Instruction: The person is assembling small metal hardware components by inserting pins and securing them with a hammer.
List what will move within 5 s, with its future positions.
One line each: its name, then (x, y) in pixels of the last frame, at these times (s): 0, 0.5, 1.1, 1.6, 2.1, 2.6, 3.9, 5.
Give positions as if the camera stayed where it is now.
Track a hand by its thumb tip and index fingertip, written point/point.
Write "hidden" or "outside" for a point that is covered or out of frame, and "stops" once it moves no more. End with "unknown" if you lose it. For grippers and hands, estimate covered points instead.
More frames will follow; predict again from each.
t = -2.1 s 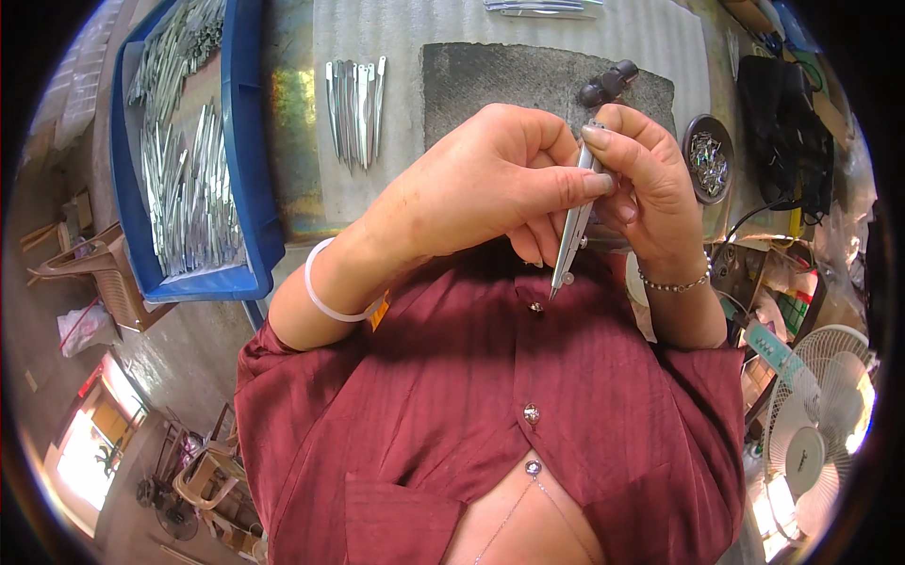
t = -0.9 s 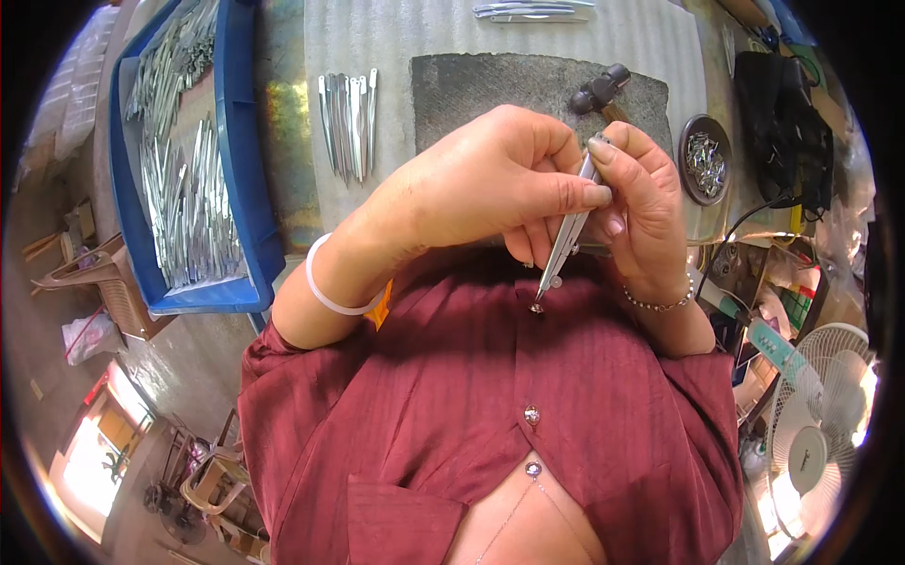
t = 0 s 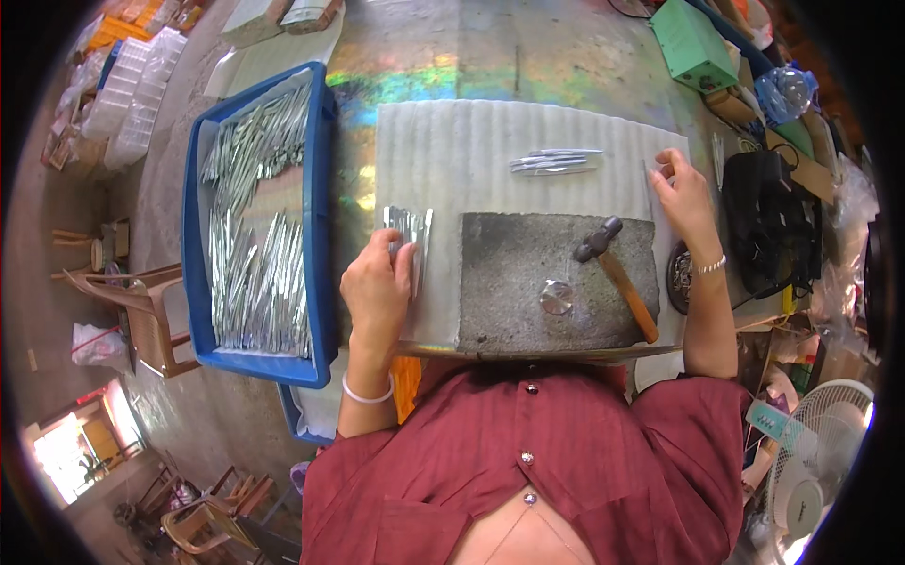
ball-peen hammer with wooden handle: (617, 274) (607, 269) (694, 266) (692, 256) (713, 258) (726, 267) (620, 300) (612, 283)
metal compass leg with thumbscrew: (671, 214) (646, 193) stops
flat tapered metal leg: hidden (561, 150) (539, 125) (483, 312) (489, 293) (486, 302) (519, 287) (497, 279)
left hand: (409, 245)/(396, 241) (541, 152)/(531, 137) (505, 157)/(498, 147) (486, 317)/(489, 309) (507, 302)/(506, 292) (502, 313)/(504, 305) (536, 310)/(549, 304) (538, 301)/(540, 293)
right hand: (656, 173)/(661, 164) (619, 301)/(626, 263) (679, 278)/(684, 264) (686, 267)/(695, 265) (700, 260)/(701, 265) (710, 262)/(707, 264) (576, 337)/(584, 322) (583, 304)/(586, 287)

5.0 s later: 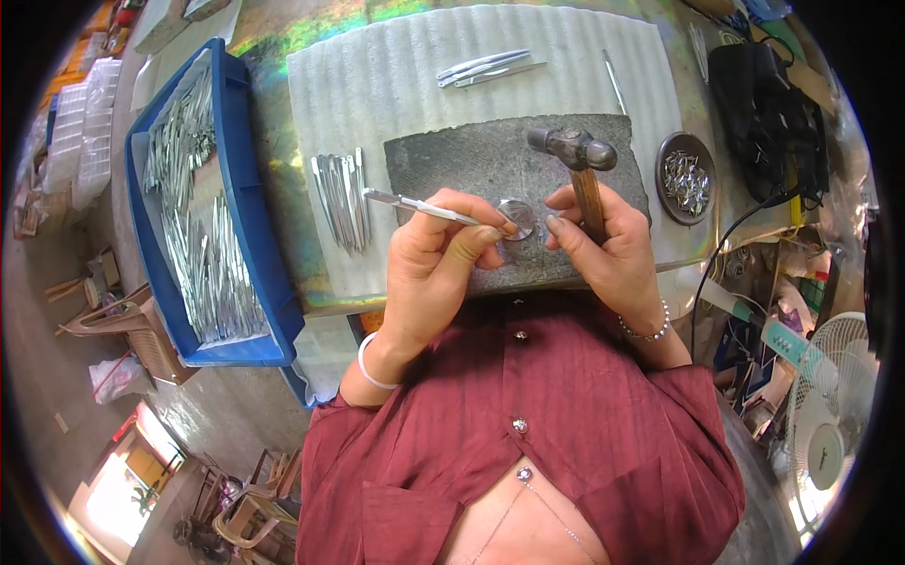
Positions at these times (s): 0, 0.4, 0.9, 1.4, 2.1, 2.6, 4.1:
ball-peen hammer with wooden handle: (587, 195) (586, 195) (585, 196) (584, 197) (584, 198) (637, 231) (794, 467)
flat tapered metal leg: (436, 210) (456, 224) (460, 229) (456, 226) (456, 225) (538, 259) (535, 244)
left hand: (491, 229)/(493, 219) (504, 231)/(506, 228) (505, 230)/(504, 227) (503, 232)/(504, 227) (502, 231)/(503, 226) (517, 255)/(529, 232) (510, 242)/(525, 231)
right hand: (555, 224)/(556, 203) (555, 226)/(556, 207) (554, 225)/(559, 210) (554, 225)/(559, 210) (554, 225)/(559, 208) (562, 306)/(561, 264) (660, 371)/(657, 314)

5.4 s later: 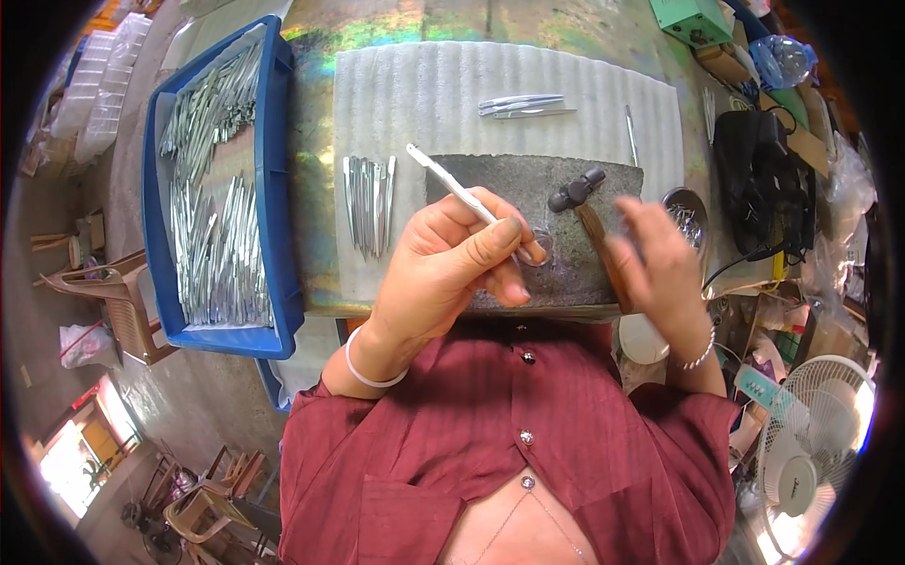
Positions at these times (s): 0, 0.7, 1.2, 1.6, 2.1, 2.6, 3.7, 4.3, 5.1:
metal compass leg with thumbscrew: (631, 136) (631, 136) (615, 119) (664, 219) (528, 303) (558, 276) (532, 331) (539, 342) (576, 340)
flat tapered metal leg: (470, 201) (475, 236) (478, 260) (521, 235) (524, 263) (536, 283) (534, 318) (547, 326) (577, 326)
left hand: (500, 216)/(515, 231) (530, 252)/(541, 253) (484, 263)/(505, 248) (518, 263)/(526, 225) (504, 280)/(521, 261) (530, 296)/(532, 280) (546, 306)/(538, 297) (576, 311)/(556, 305) (605, 291)/(588, 307)
right hand: (627, 236)/(627, 196) (660, 136)/(657, 126) (634, 133)/(640, 126) (683, 178)/(675, 169) (564, 270)/(551, 249) (548, 286)/(551, 270) (562, 254)/(570, 274) (578, 254)/(581, 275) (622, 255)/(619, 280)

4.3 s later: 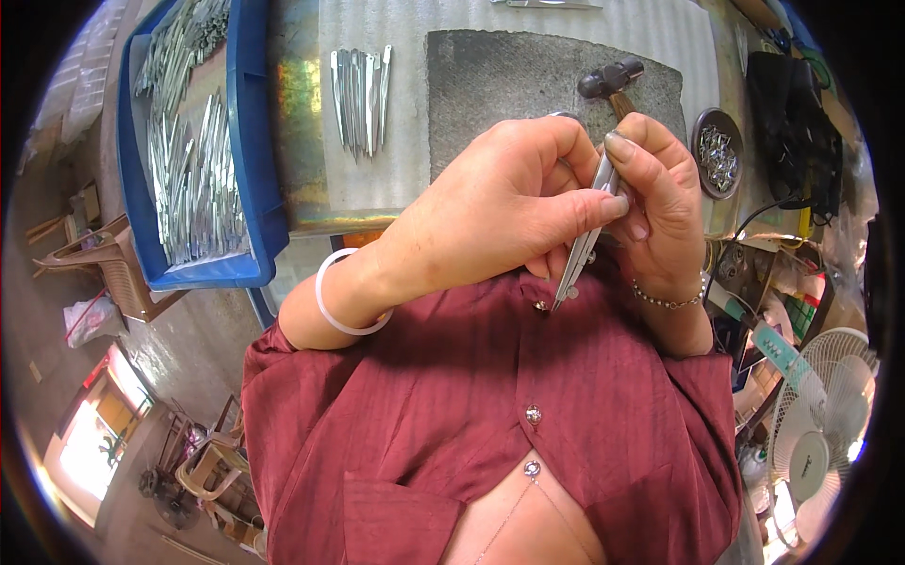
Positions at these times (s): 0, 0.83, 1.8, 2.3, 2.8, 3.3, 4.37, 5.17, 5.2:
metal compass leg with thumbscrew: (591, 230) (622, 234) (618, 235) (628, 226) (638, 223) (637, 210) hidden (661, 39) (661, 39)
flat tapered metal leg: (584, 227) (622, 230) (621, 225) (629, 214) (642, 205) (644, 187) (493, 66) (548, 207) (549, 206)
left hand: (624, 207)/(596, 201) (660, 184)/(637, 205) (671, 205)/(637, 199) (679, 184)/(640, 186) (684, 188)/(647, 186) (682, 164)/(649, 165) (455, 50)/(453, 38) (543, 228)/(544, 217) (544, 227)/(545, 217)
right hand: (622, 139)/(625, 167) (674, 147)/(671, 179) (672, 147)/(668, 168) (681, 140)/(677, 164) (692, 144)/(686, 157) (692, 131)/(684, 143) (650, 52)/(643, 20) (552, 159)/(545, 155) (551, 155)/(545, 154)

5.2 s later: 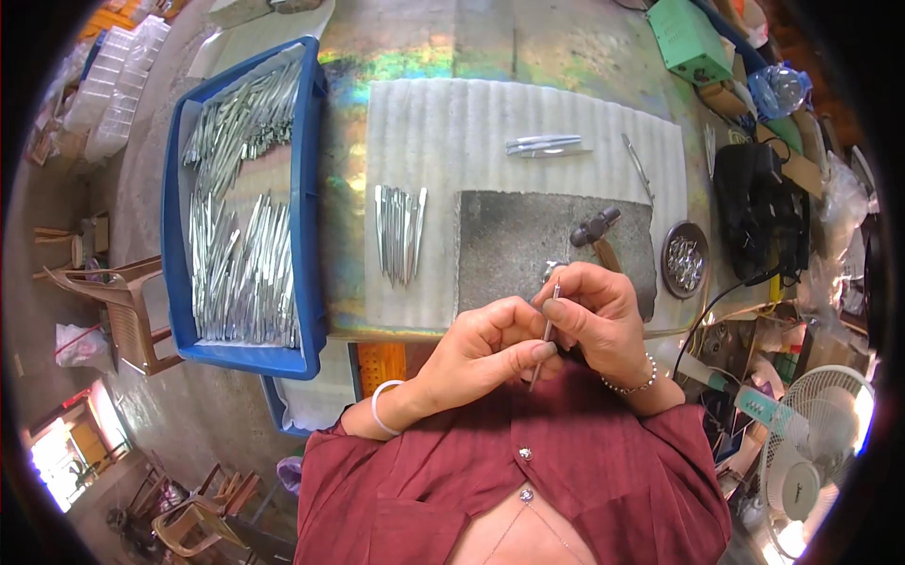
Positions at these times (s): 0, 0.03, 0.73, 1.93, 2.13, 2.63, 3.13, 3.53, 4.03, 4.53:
flat tapered metal leg: (546, 336) (546, 336) (560, 328) (596, 329) (596, 327) (590, 319) (581, 320) (529, 327) (487, 338) (506, 320)
left hand: (542, 350)/(543, 341) (542, 350)/(543, 342) (562, 332)/(561, 329) (593, 338)/(601, 321) (593, 333)/(599, 320) (587, 336)/(577, 322) (579, 337)/(571, 325) (531, 340)/(541, 327) (492, 341)/(502, 336) (515, 349)/(489, 334)
right hand: (550, 305)/(546, 300) (550, 303)/(546, 299) (566, 287)/(557, 289) (599, 296)/(597, 291) (601, 294)/(598, 288) (605, 280)/(592, 280) (593, 287)/(585, 285) (522, 300)/(527, 294) (473, 299)/(482, 297) (509, 289)/(501, 288)

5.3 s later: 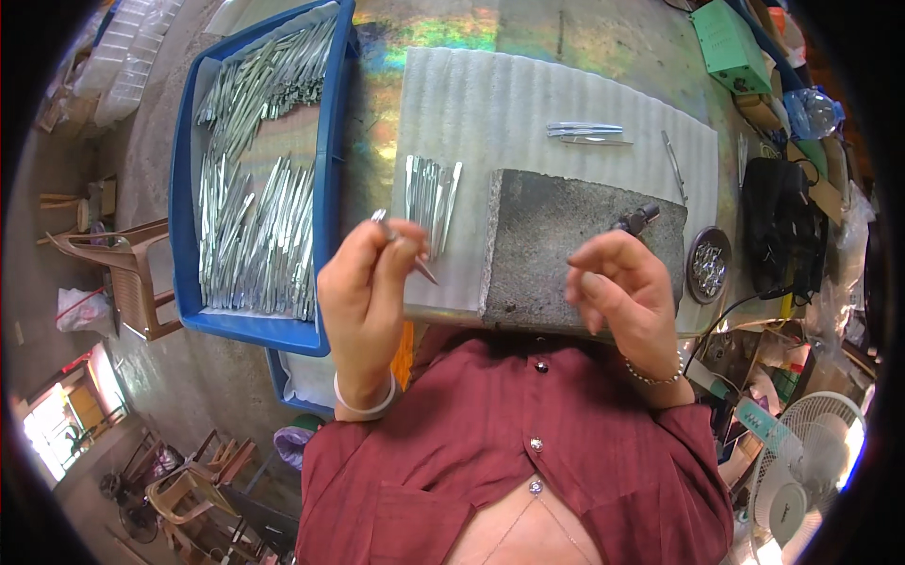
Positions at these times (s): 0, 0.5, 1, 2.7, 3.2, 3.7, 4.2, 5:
ball-peen hammer with wooden handle: (636, 229) (636, 229) (636, 229) (636, 229) (648, 260) (647, 262) (730, 272) (730, 256)
flat tapered metal leg: hidden hidden hidden hidden hidden (597, 126) (571, 114) (528, 266)
left hand: (411, 239)/(417, 231) (438, 225)/(430, 202) (473, 433)/(496, 423) unknown

